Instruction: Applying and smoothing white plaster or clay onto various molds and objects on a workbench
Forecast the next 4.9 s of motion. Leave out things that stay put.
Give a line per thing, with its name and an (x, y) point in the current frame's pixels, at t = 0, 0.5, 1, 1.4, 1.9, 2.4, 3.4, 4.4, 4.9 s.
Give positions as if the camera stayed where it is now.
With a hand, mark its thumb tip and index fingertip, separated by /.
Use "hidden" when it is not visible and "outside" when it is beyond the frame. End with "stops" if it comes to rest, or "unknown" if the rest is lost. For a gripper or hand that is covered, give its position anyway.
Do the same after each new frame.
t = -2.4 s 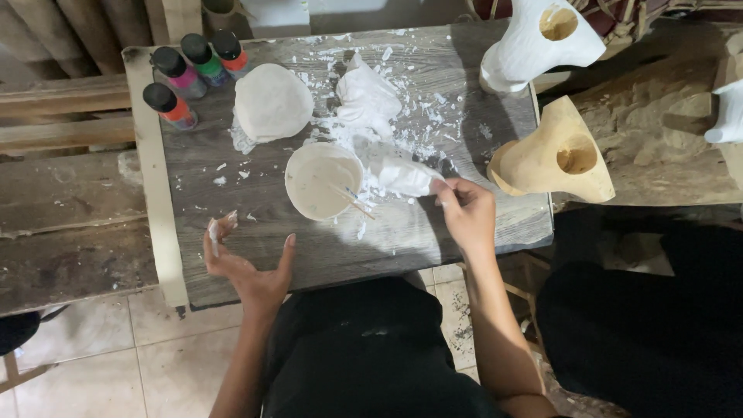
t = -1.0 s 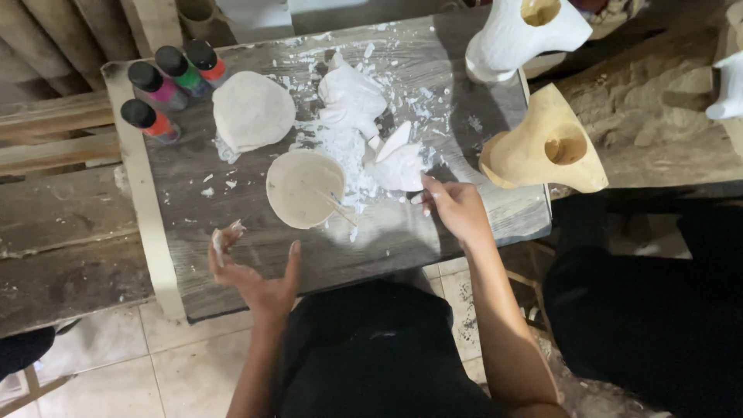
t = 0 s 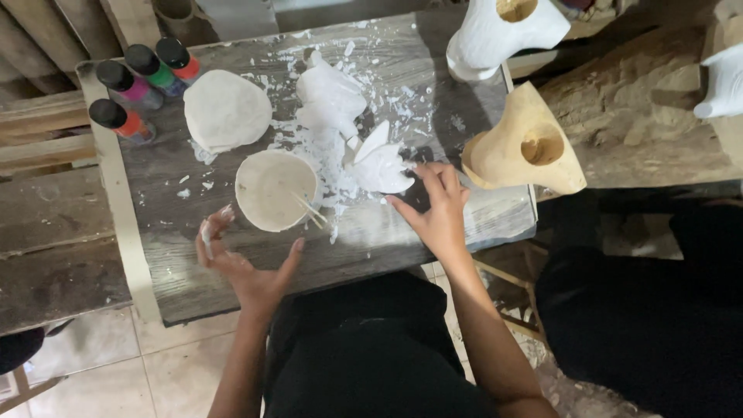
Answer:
white plastic cup of plaster: (275, 190) (274, 191) (281, 196) (310, 198) (320, 192) (313, 188) (310, 172) (317, 175) (326, 176)
thin blue paintbrush: (305, 203) (303, 205) (310, 210) (335, 212) (338, 209) (332, 211) (329, 183) (353, 185) (407, 174)
left hand: (300, 234)/(212, 222) (321, 218)/(233, 194) (322, 207)/(242, 192) (328, 211)/(280, 172) (331, 190)/(256, 172) (315, 179)/(244, 175) (315, 164)/(237, 167) (335, 180)/(258, 175) (341, 181)/(265, 159)
right hand: (389, 201)/(413, 173) (387, 198)/(413, 169) (397, 189)/(425, 158) (410, 194)/(418, 180) (358, 245)/(359, 236) (374, 238)/(362, 233) (366, 219)/(370, 207) (364, 195)/(366, 189) (452, 169)/(447, 169)

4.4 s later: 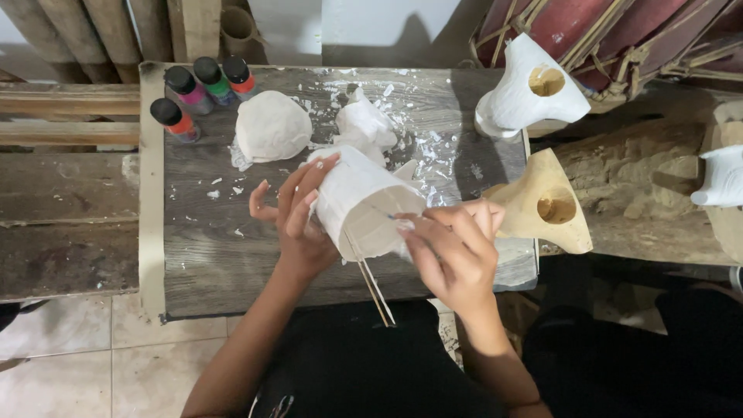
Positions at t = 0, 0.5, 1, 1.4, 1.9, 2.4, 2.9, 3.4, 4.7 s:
white plastic cup of plaster: (366, 204) (364, 204) (350, 198) (345, 200) (340, 201) (339, 201) (335, 201) (330, 198) (328, 195)
thin blue paintbrush: (397, 218) (436, 215) (472, 212) (449, 209) (443, 213) (437, 217) (434, 219) (438, 215) (422, 220)
left hand: (373, 210)/(316, 196) (371, 210)/(314, 181) (357, 226)/(322, 178) (360, 226)/(314, 179) (359, 225)/(315, 181) (359, 222)/(308, 183) (358, 225)/(309, 183) (354, 224)/(300, 184) (355, 227)/(281, 188)
right hand: (403, 228)/(404, 224) (478, 217)/(473, 216) (524, 229)/(523, 228) (483, 223)/(480, 222) (475, 227)/(469, 228) (465, 231)/(459, 232) (461, 235)/(456, 237) (463, 231)/(458, 232) (446, 228)/(433, 225)

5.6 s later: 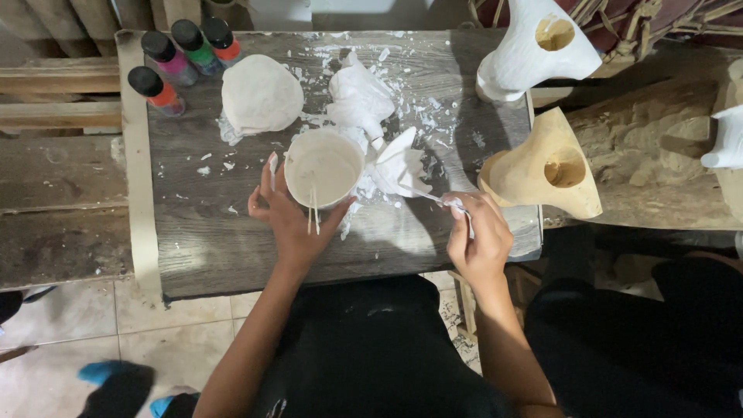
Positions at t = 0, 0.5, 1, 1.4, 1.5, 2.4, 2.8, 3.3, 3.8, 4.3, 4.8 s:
white plastic cup of plaster: (324, 167) (322, 167) (326, 180) (325, 173) (327, 173) (409, 127) (427, 87) (415, 100) (399, 130) (389, 138) (359, 179)
thin blue paintbrush: (433, 199) (442, 202) (462, 199) (486, 176) (488, 173) (701, 177) (521, 129) (434, 128) (423, 151) (498, 155) (502, 182)
left hand: (352, 200)/(288, 164) (355, 202)/(289, 161) (352, 207)/(296, 170) (368, 205)/(291, 160) (368, 205)/(287, 159) (416, 128)/(357, 75) (412, 78)/(346, 68) (387, 106)/(357, 99) (396, 129)/(342, 103) (411, 178)/(325, 108) (376, 209)/(301, 164)
right hand: (456, 203)/(444, 198) (461, 207)/(451, 204) (491, 209)/(482, 207) (505, 189)/(489, 186) (505, 185)/(490, 182) outside (543, 141)/(521, 134) (459, 138)/(438, 138) (453, 169)/(436, 168) (572, 169)/(565, 163) (561, 199)/(555, 197)

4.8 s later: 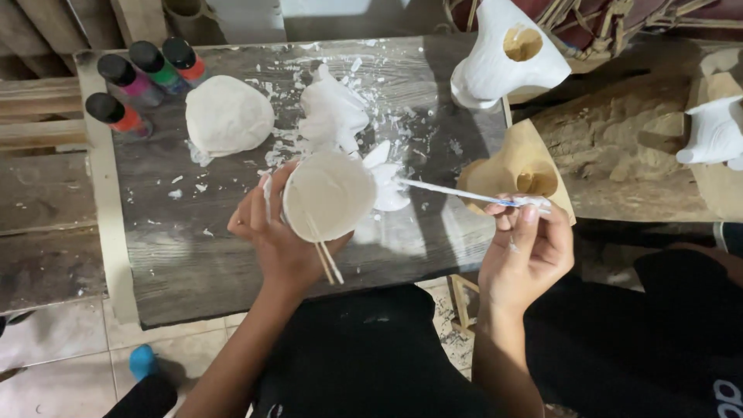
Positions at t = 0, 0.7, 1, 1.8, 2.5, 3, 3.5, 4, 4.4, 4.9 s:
white plastic cup of plaster: (330, 196) (310, 199) stops
thin blue paintbrush: (472, 195) (434, 209) (431, 211) (422, 221) (429, 215) (436, 215) (433, 209) (438, 205) (432, 215) (409, 211)
left hand: (350, 224)/(265, 187) (341, 229)/(284, 185) (340, 225)/(276, 183) (338, 230)/(271, 188) (337, 229)/(271, 192) (337, 225)/(265, 192) (337, 228)/(265, 193) (337, 227)/(267, 193) (335, 227)/(265, 194) (336, 229)/(273, 193)
right hand: (531, 212)/(525, 209) (460, 214)/(456, 211) (461, 217)/(454, 215) (456, 227)/(446, 223) (458, 221)/(450, 219) (466, 221)/(459, 218) (464, 216)/(455, 212) (470, 214)/(461, 212) (459, 221)/(451, 219) (438, 219)/(428, 215)

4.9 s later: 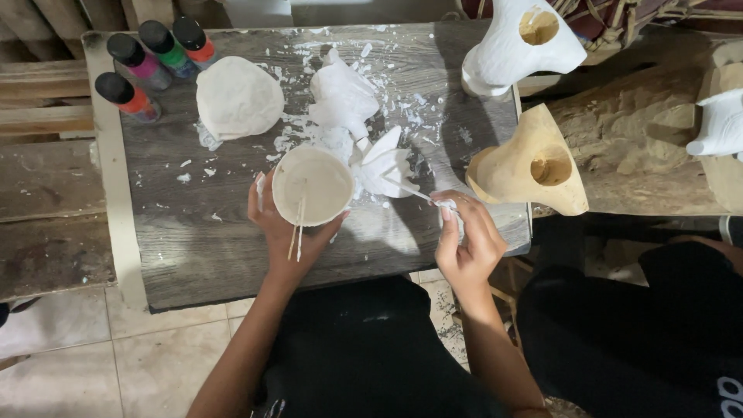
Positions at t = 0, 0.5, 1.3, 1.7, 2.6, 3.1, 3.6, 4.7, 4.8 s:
thin blue paintbrush: (420, 195) (423, 207) (432, 195) (425, 183) (434, 195) (436, 203) (460, 204) (338, 192) (326, 186)
left hand: (343, 216)/(281, 178) (341, 220)/(280, 181) (343, 224)/(272, 184) (342, 222)/(273, 186) (347, 221)/(285, 180) (343, 220)/(281, 180) (331, 232)/(276, 186) (335, 216)/(272, 178) (323, 207)/(245, 184)
right hand: (450, 203)/(439, 200) (452, 216)/(443, 214) (457, 200)/(448, 199) (453, 184)/(444, 183) (460, 201)/(450, 197) (462, 208)/(453, 204) (500, 222)/(495, 223) (413, 184)/(420, 165) (411, 187)/(428, 149)

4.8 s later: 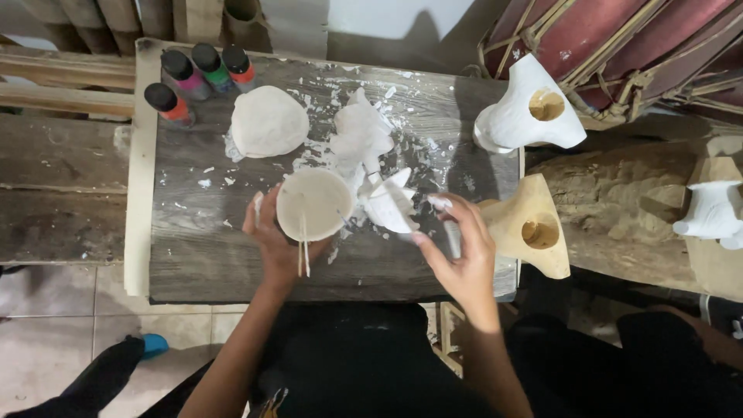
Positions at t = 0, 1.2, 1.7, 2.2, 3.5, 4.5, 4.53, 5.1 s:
white flower-shaped carving: (389, 202) (387, 203) (389, 202) (398, 205) (420, 134) (428, 141) (431, 141) (468, 140)
thin blue paintbrush: (339, 214) (322, 213) stops
left hand: (332, 229)/(266, 199) (386, 241)/(359, 205) (385, 226)/(358, 190) (390, 228)/(363, 193) (400, 246)/(387, 203) (399, 246)/(386, 208) (399, 246)/(387, 209) (404, 255)/(394, 216)
right hand: (416, 229)/(437, 198) (411, 240)/(391, 172) (415, 235)/(392, 171) (426, 240)/(399, 177) (440, 174)/(410, 89) (438, 187)/(403, 86) (439, 187)/(407, 83) (537, 202)/(521, 161)

